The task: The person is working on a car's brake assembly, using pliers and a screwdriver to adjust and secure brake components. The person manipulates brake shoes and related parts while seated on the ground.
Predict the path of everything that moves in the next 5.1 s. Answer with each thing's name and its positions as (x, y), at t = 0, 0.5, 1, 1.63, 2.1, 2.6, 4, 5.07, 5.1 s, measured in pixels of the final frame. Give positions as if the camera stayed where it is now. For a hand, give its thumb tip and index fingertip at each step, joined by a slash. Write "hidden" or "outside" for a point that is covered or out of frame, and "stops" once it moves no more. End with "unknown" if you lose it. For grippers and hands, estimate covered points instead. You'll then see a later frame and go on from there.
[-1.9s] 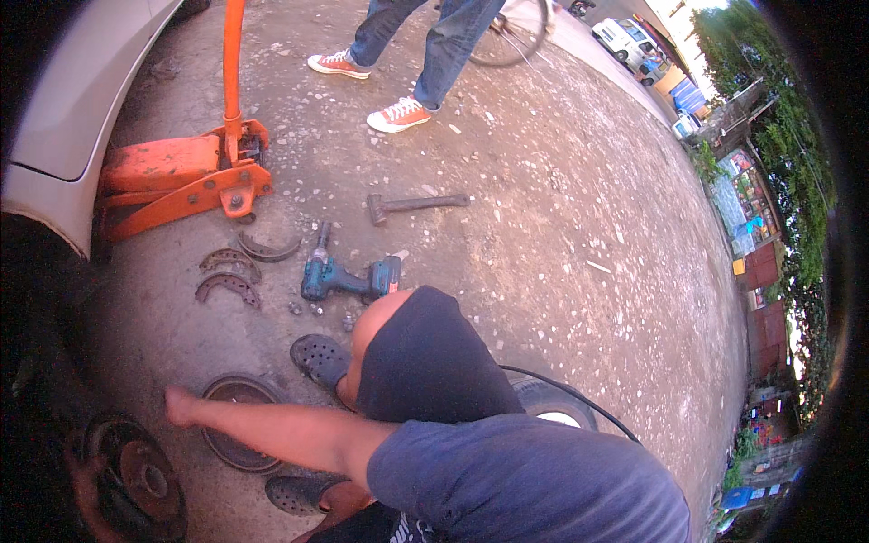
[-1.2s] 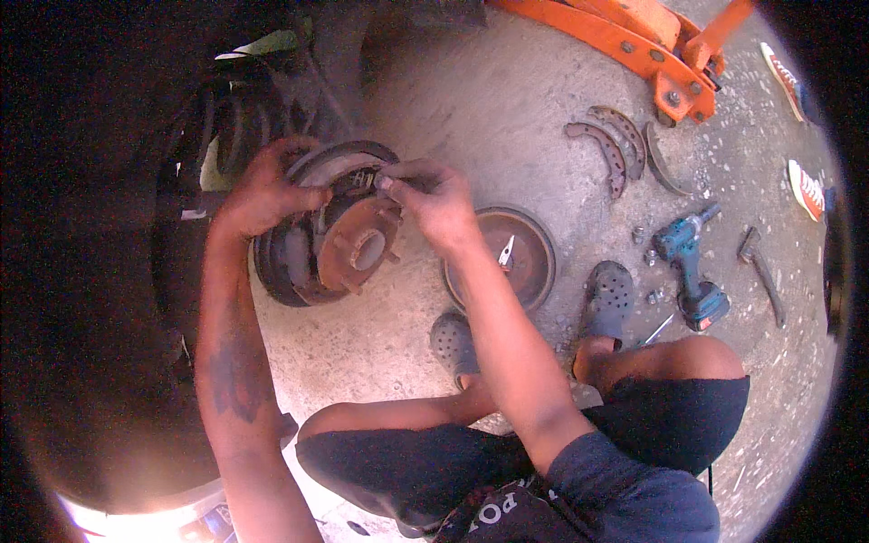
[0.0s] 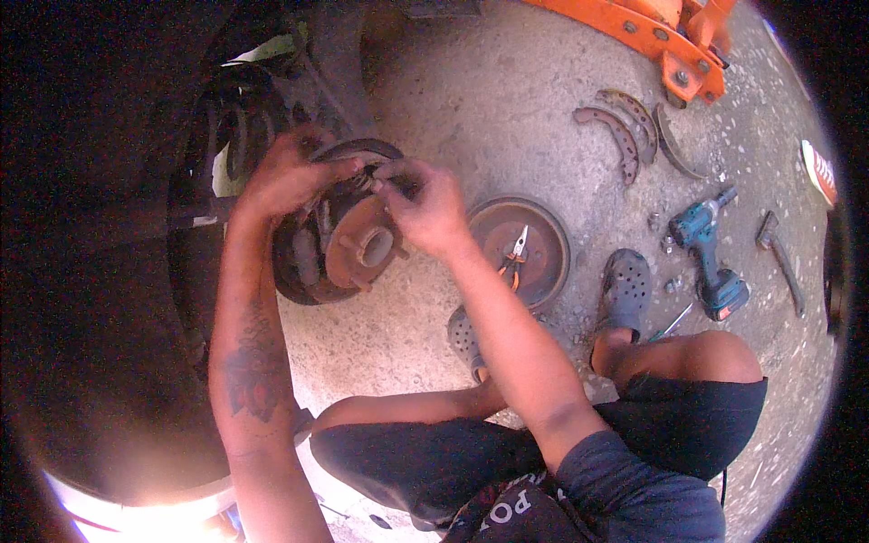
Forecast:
small round spring retainer washer: (376, 181) (372, 176) (370, 181) (368, 178) (371, 176) (366, 179) (359, 175) (362, 184) (363, 185)
left hand: (356, 164)/(335, 151) (359, 182)/(330, 141) stops

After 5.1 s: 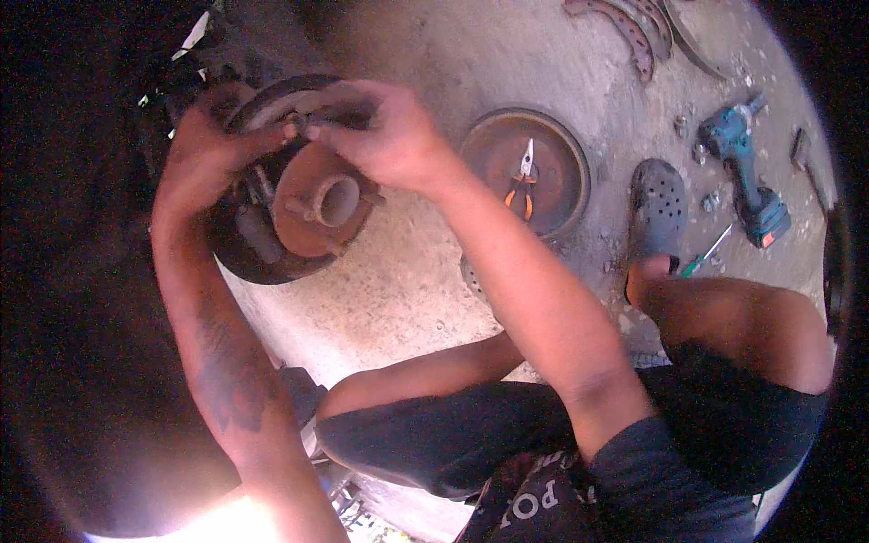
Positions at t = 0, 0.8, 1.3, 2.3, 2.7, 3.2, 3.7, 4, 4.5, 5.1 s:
metal hammer: (812, 178) (812, 178) (812, 178) (812, 178) (812, 178) (812, 178) (812, 178) (812, 178) (813, 172) (755, 139)
curved brake shoe with grey lining: (277, 106) (269, 105) (268, 104) (271, 103) (274, 103) (291, 101) (286, 100) (296, 97) (286, 111) (285, 102)
left hand: (291, 129)/(266, 99) (276, 133)/(253, 96) (281, 130)/(261, 98) (284, 123)/(258, 94) (286, 123)/(253, 87) (281, 121)/(244, 81) (289, 126)/(257, 78) (292, 116)/(250, 78) (282, 131)/(227, 90) (329, 153)/(265, 101)
right hand: (312, 129)/(308, 116) (301, 135)/(303, 115) (300, 137)/(308, 117) (304, 133)/(310, 111) (312, 135)/(318, 105) (505, 53)/(510, 59) (625, 102)/(626, 97) unknown

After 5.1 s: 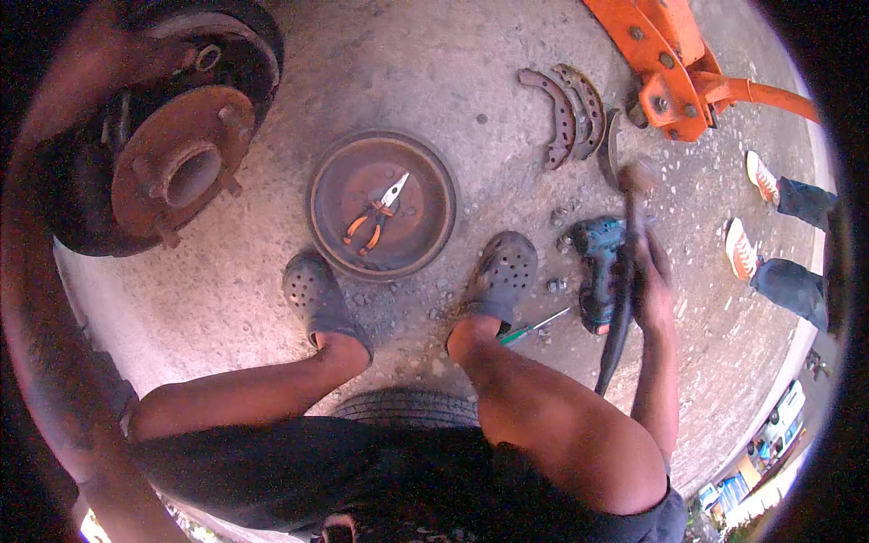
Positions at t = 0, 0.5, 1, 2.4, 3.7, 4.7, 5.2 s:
metal hammer: (630, 258) (530, 192) (528, 182) (519, 181) (537, 237) (543, 246) (543, 246)
curved brake shoe with grey lining: (204, 27) (209, 40) hidden hidden hidden (232, 25) (207, 29)
left hand: (211, 118)/(185, 14) (258, 180)/(227, 53) (288, 214)/(260, 84) (340, 263)/(327, 146) (363, 281)/(364, 176) (199, 59)/outside (189, 58)/outside
right hand: (636, 242)/(627, 236) (522, 158)/(517, 164) (522, 148)/(522, 150) (516, 146)/(513, 156) (533, 213)/(547, 207) outside (255, 74)/(276, 51)

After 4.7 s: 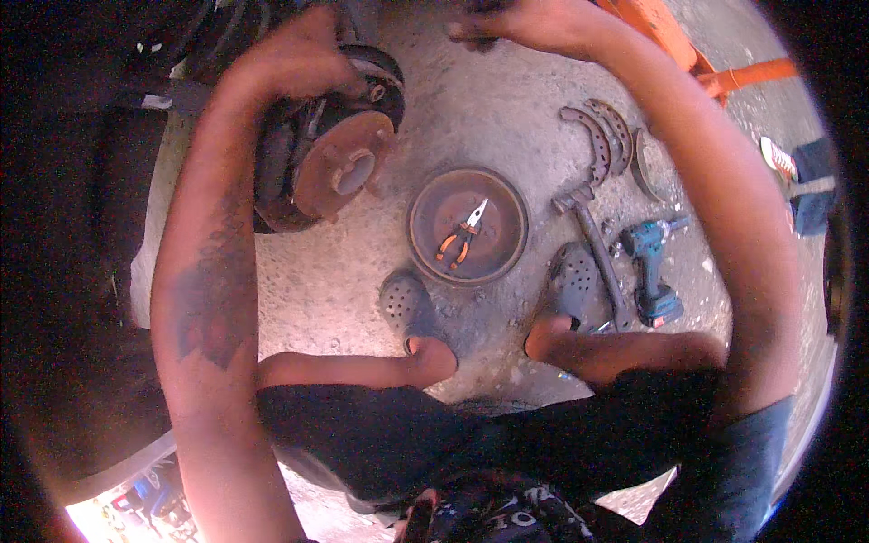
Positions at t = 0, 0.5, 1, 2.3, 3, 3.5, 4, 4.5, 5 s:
small round spring retainer washer: hidden (391, 100) (380, 104) (364, 98) (357, 98) (351, 96) (355, 93) hidden hidden
curved brake shoe with grey lining: (369, 73) (352, 73) (350, 73) (343, 70) (336, 66) (333, 70) (342, 67) (342, 78) hidden
left hand: (352, 93)/(341, 42) (347, 90)/(333, 43) (343, 93)/(329, 37) (350, 94)/(335, 49) (344, 100)/(331, 50) (339, 98)/(329, 56) (350, 96)/(337, 49) (339, 84)/(321, 35) (306, 78)/(298, 33)
right hand: (459, 34)/(470, 31) (391, 110)/(403, 96) (381, 119)/(387, 96) (370, 115)/(379, 91) (365, 115)/(368, 97) (362, 118)/(357, 99) (359, 113)/(361, 92) (447, 253)/(456, 246) (441, 231)/(461, 212)

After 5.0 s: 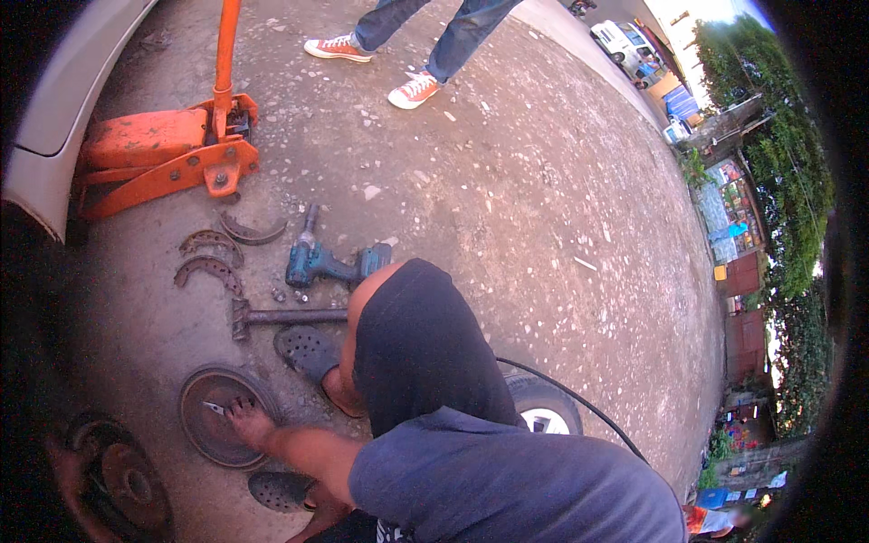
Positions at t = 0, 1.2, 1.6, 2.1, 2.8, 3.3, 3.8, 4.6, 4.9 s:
orange-handled needle-nose pliers: (225, 411) (95, 459) (85, 450) (88, 448) (96, 456) (96, 465) (97, 469) (101, 466) (102, 463)
left hand: (85, 449)/(55, 425) (99, 447)/(67, 427) (99, 448)/(64, 429) (100, 449)/(66, 430) (98, 447)/(66, 429) (89, 431)/(71, 432) (90, 421)/(76, 432) (91, 406)/(84, 427) (100, 434)/(82, 441)
right hand: (237, 432)/(229, 407) (142, 415)/(149, 432) (131, 412)/(139, 430) (133, 414)/(140, 437) (117, 413)/(120, 435) (117, 422)/(126, 434) (118, 416)/(128, 432) stops

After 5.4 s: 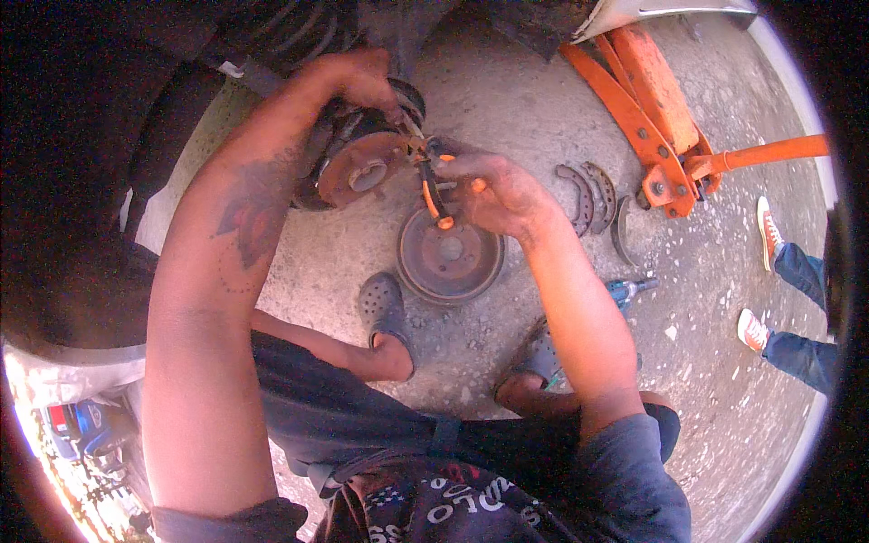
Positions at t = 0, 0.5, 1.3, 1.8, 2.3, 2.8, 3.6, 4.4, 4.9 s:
orange-handled needle-nose pliers: (426, 166) (423, 162) (422, 151) (533, 178) (514, 195) (495, 212) stops
left hand: (391, 122)/(370, 95) (393, 120)/(370, 90) (421, 102)/(384, 89) (420, 92)/(393, 68) (329, 81)/(315, 75) (314, 178)/(308, 144) (333, 179)/(338, 185) (344, 164)/(351, 164) (343, 162)/(351, 150)
right hand: (439, 161)/(432, 170) (438, 162)/(433, 171) (422, 171)/(423, 155) (520, 194)/(524, 177) (418, 118)/(424, 103) (410, 116)/(429, 96) (393, 101)/(414, 69) (400, 106)/(408, 79) (418, 96)/(415, 81)

